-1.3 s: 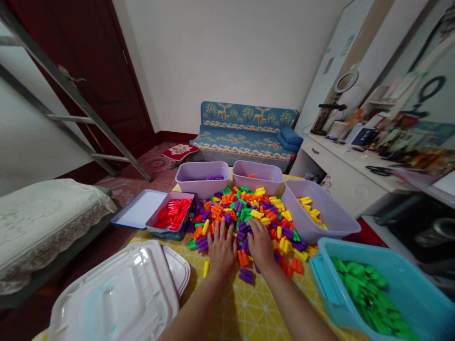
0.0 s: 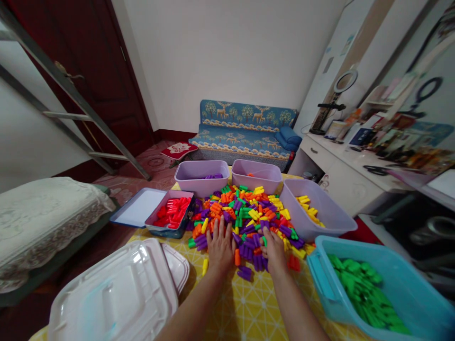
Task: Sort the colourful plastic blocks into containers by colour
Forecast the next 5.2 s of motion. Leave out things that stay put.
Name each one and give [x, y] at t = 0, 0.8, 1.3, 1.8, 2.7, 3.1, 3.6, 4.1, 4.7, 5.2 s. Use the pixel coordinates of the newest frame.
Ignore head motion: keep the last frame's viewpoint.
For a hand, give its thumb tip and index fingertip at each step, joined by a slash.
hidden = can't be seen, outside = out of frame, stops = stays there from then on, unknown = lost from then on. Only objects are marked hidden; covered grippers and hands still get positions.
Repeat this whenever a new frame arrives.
yellow plastic block: [264, 224] [264, 224] [264, 224] [260, 222] [307, 214] hidden hidden hidden hidden hidden
orange plastic block: hidden hidden hidden hidden [262, 224] [262, 224] [261, 226] [257, 230] [262, 188] hidden
right hand: [264, 227]/[261, 233] [340, 247]/[319, 237] [256, 242]/[257, 226] [264, 226]/[258, 216] [295, 210]/[298, 216] [278, 218]/[277, 212] [261, 229]/[262, 218] [257, 231]/[257, 227] [269, 207]/[268, 202] [267, 232]/[265, 228]

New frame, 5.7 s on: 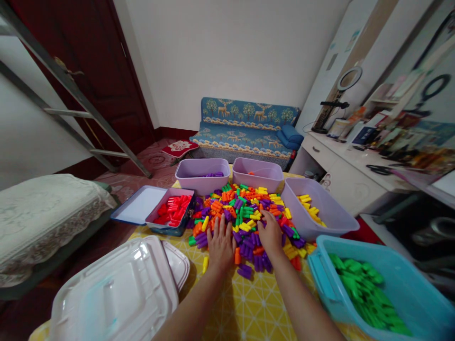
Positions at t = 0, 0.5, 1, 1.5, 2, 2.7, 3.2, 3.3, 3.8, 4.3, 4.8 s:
green plastic block: hidden hidden hidden hidden hidden [243, 226] [249, 225] [253, 223] [323, 247] hidden hidden
small yellow plastic block: hidden hidden hidden hidden hidden hidden hidden [252, 242] outside stops
right hand: [260, 223]/[259, 210] [247, 222]/[241, 219] [238, 225]/[233, 214] [261, 192]/[261, 187] [260, 184]/[264, 176] [242, 230]/[239, 218] [247, 227]/[246, 222] [253, 226]/[252, 224] [315, 242]/[308, 244] [344, 263]/[314, 246] outside

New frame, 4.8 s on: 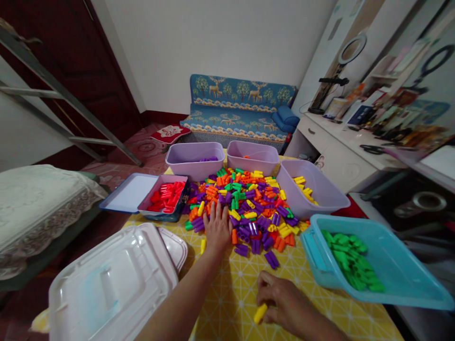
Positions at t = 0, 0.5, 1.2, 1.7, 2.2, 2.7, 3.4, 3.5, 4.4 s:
yellow plastic block: hidden hidden hidden [238, 207] [238, 207] [238, 207] [243, 207] [254, 200] hidden
right hand: [268, 320]/[263, 313] [271, 231]/[280, 219] [255, 213]/[261, 205] [268, 212]/[266, 208] [269, 222]/[264, 217] [242, 215]/[234, 205] [245, 211]/[242, 205] [256, 203]/[256, 199] [271, 214]/[278, 208]

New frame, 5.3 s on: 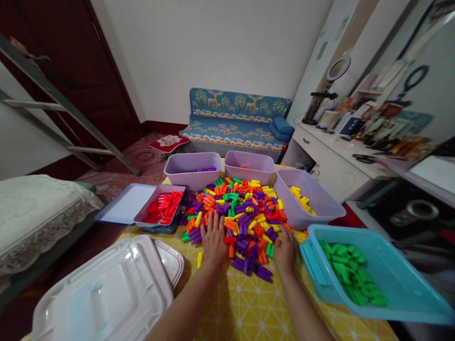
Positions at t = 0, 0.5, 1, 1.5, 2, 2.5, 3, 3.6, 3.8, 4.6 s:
left hand: [225, 231]/[223, 217] [226, 233]/[223, 216] [228, 234]/[222, 216] [227, 234]/[222, 217] [229, 235]/[223, 219] [228, 234]/[223, 219] [226, 234]/[223, 218] [218, 216]/[223, 209] [227, 214]/[233, 204] [225, 217]/[232, 209]
right hand: [279, 239]/[278, 225] [256, 233]/[252, 214] [251, 230]/[254, 215] stops

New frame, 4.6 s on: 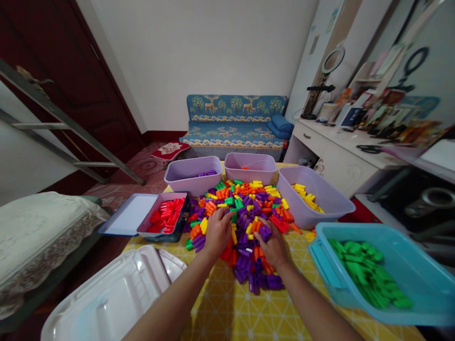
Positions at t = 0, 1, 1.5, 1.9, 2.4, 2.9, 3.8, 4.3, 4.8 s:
left hand: [228, 221]/[235, 212] [212, 209]/[208, 207] [210, 212]/[207, 212] [217, 219]/[212, 205] [224, 258]/[230, 254] [220, 247]/[227, 242] [204, 229]/[197, 219] [221, 222]/[221, 214] [201, 223]/[206, 212]

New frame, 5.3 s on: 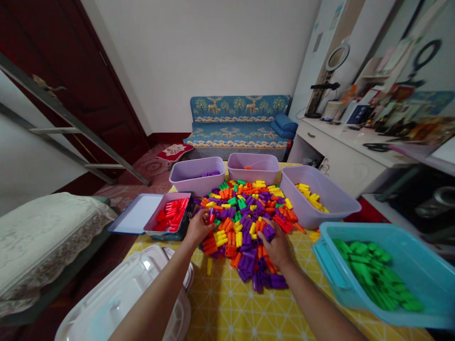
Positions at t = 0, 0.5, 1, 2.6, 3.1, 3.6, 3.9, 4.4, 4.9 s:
left hand: [216, 225]/[210, 212] [212, 215]/[211, 210] unknown

